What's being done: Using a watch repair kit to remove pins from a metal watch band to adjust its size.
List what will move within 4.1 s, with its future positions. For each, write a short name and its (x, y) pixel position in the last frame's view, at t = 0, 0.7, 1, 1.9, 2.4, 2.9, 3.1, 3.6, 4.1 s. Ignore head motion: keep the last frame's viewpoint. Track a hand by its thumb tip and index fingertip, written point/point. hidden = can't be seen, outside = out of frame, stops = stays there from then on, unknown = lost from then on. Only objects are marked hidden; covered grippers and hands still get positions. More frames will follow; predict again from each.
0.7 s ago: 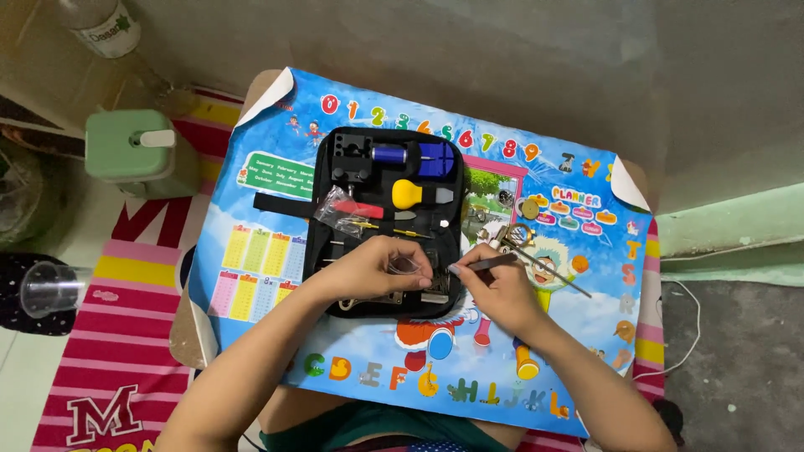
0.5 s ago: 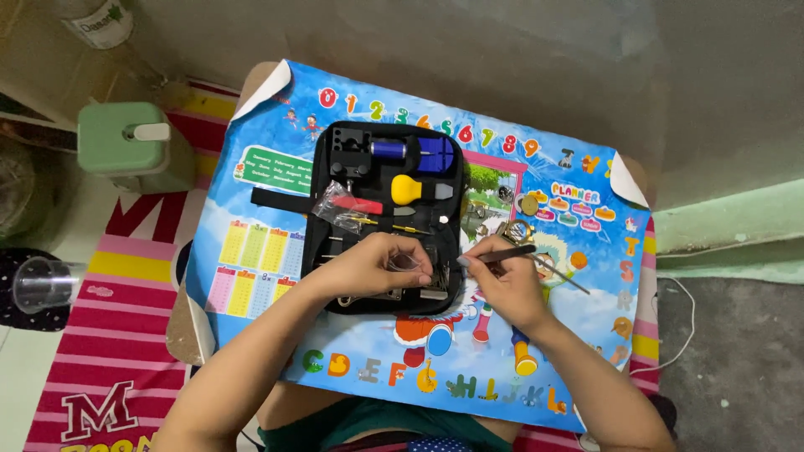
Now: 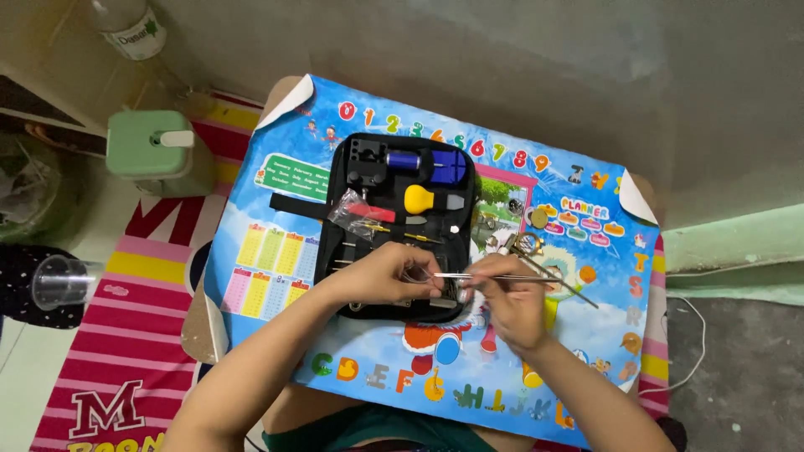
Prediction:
metal tweezers: (500, 277) (500, 273) (497, 271) (514, 266) (501, 267) (512, 262) (523, 264) (514, 270) (494, 274)
right hand: (477, 274)/(477, 277) (469, 270)/(469, 278) (468, 270)/(468, 275) (478, 268)/(479, 276) (470, 265)/(471, 278) (480, 264)/(478, 269) (495, 260)/(494, 262) (482, 265)/(481, 265) (466, 278)/(462, 279)

